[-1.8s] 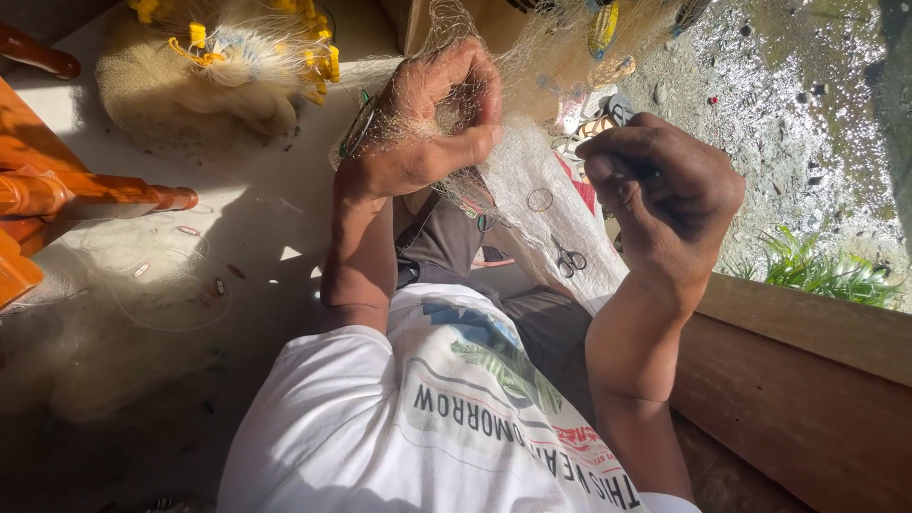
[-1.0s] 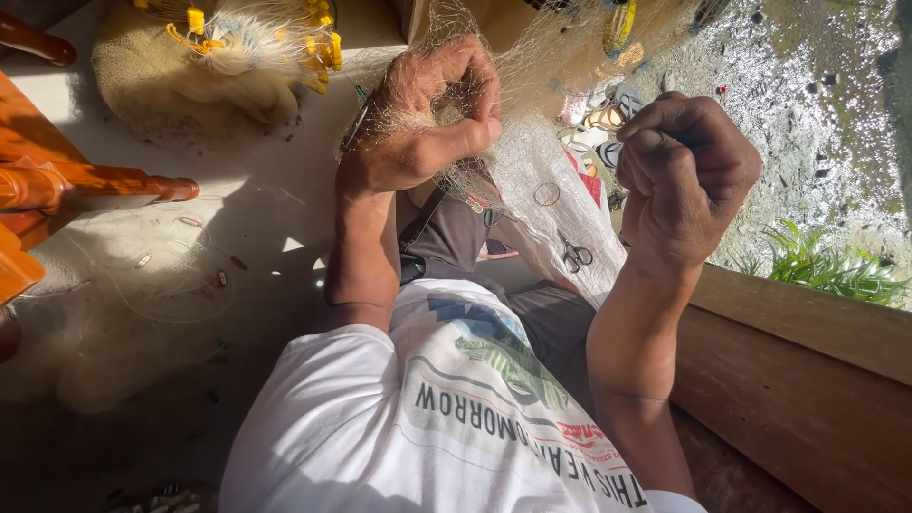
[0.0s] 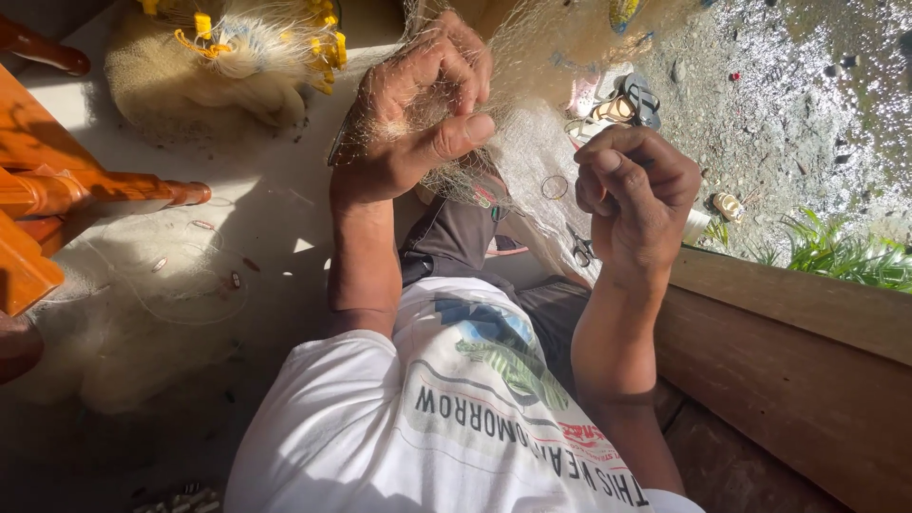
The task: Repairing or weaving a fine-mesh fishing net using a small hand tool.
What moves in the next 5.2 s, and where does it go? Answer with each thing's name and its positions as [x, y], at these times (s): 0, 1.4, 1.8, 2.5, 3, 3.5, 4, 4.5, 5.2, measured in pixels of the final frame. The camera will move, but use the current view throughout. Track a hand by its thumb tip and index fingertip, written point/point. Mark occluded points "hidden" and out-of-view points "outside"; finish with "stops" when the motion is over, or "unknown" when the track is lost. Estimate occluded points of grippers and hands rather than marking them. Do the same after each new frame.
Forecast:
fine-mesh fishing net: [492, 86] [544, 53] [546, 51] [542, 58] [519, 56] stops
black netting needle: hidden [591, 152] [606, 165] [633, 173] [619, 154] [605, 135] [590, 116] [589, 117] [587, 125]
left hand: [485, 134]/[458, 120] [476, 47]/[453, 45] [483, 46]/[449, 45] [486, 44]/[469, 36] [485, 81]/[464, 85] [485, 84]/[454, 83] [488, 87]/[489, 59] [494, 79]/[481, 69] [496, 82]/[471, 68]
right hand: [608, 158]/[594, 155] [545, 119]/[545, 115] [567, 134]/[559, 129] [596, 145]/[584, 142] [535, 109]/[520, 85] [548, 93]/[527, 71] [540, 99]/[534, 90] stops

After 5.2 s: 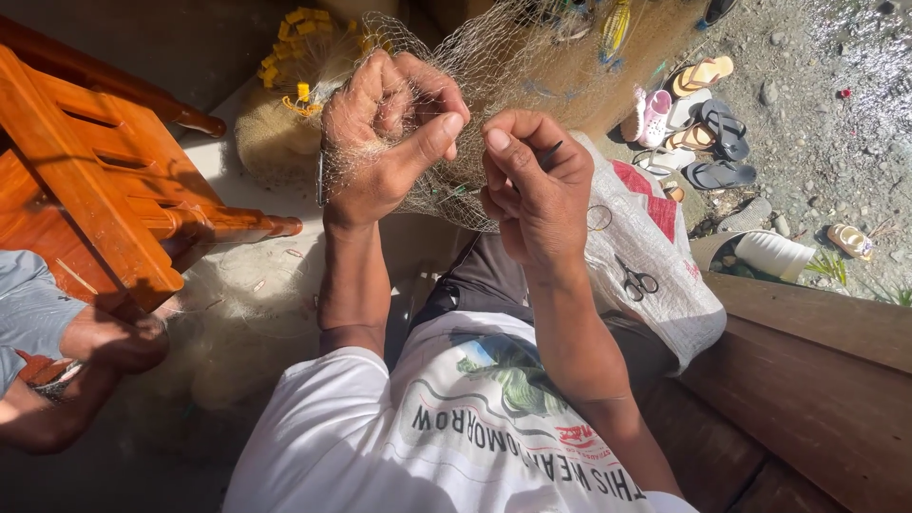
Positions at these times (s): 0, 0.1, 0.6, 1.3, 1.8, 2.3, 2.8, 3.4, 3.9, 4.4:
fine-mesh fishing net: [473, 103] [474, 103] [485, 94] [492, 93] [493, 93] [492, 93] [485, 96] [487, 97] [484, 100] [476, 103]
left hand: [456, 125]/[427, 117] [455, 123]/[418, 116] [465, 111]/[403, 127] [465, 110]/[395, 117] [464, 114]/[394, 115] [465, 114]/[397, 113] [462, 114]/[403, 114] [461, 117]/[403, 118] [461, 113]/[442, 104] [460, 117]/[420, 117]

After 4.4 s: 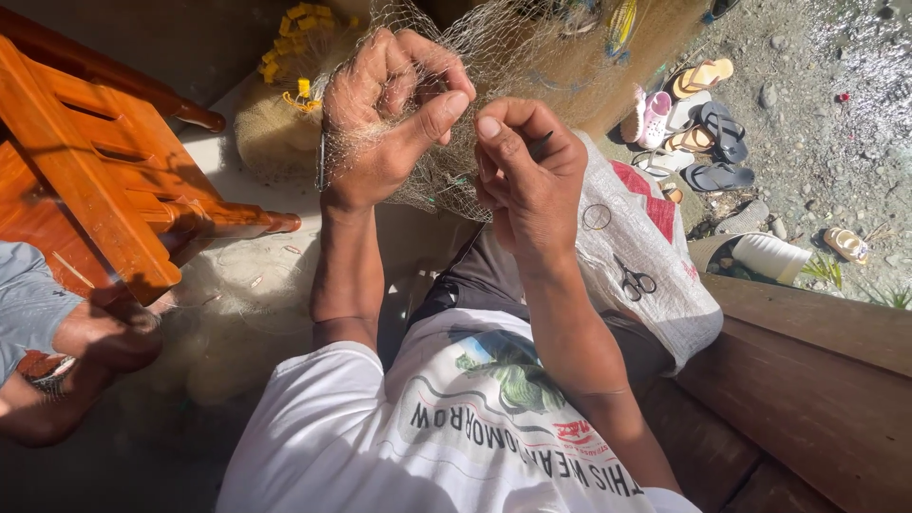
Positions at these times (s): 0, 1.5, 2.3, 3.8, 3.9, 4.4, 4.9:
fine-mesh fishing net: [477, 88] [497, 115] [545, 100] [534, 93] [532, 93] [525, 96] [521, 96]
black netting needle: hidden hidden [539, 235] [558, 138] [555, 141] [558, 157] [553, 152]
left hand: [461, 103]/[420, 101] [474, 130]/[447, 126] [476, 178]/[516, 186] [481, 119]/[486, 137] [479, 120]/[483, 130] [477, 122]/[473, 119] [481, 125]/[479, 122]
right hand: [489, 127]/[486, 121] [563, 202]/[569, 181] [508, 196]/[510, 179] [550, 146]/[556, 108] [547, 152]/[551, 113] [544, 166]/[554, 145] [553, 170]/[556, 140]

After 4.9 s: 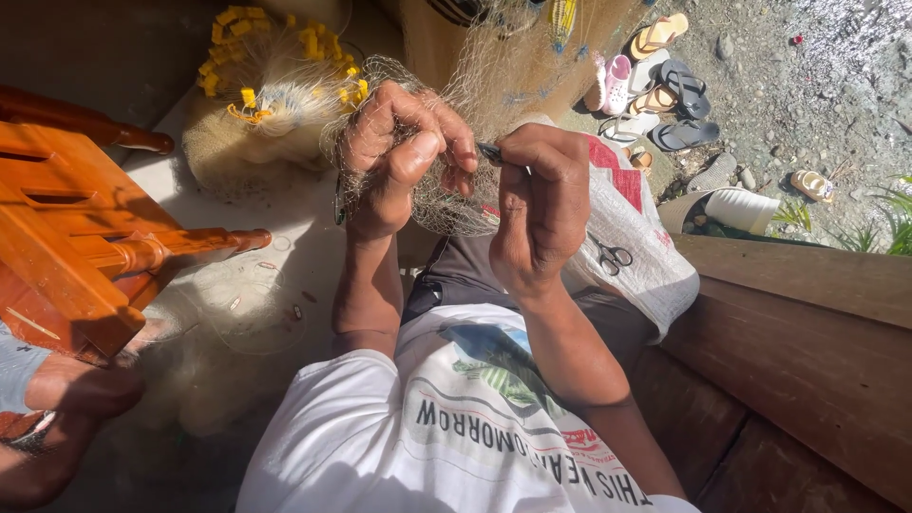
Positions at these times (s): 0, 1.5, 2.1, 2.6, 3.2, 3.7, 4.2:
black netting needle: [507, 161] [502, 242] [446, 235] [524, 244] [493, 244] [507, 222] [506, 203]
left hand: [430, 141]/[427, 138] [427, 153]/[423, 155] [436, 150]/[424, 149] [441, 154]/[427, 148] [455, 156]/[430, 148] [457, 143]/[419, 131] [436, 148]/[406, 137]
right hand: [510, 179]/[509, 150] [493, 273]/[511, 278] [408, 265]/[409, 281] [533, 303]/[547, 268] [511, 259]/[523, 233] [530, 227]/[530, 204] [515, 208]/[505, 187]

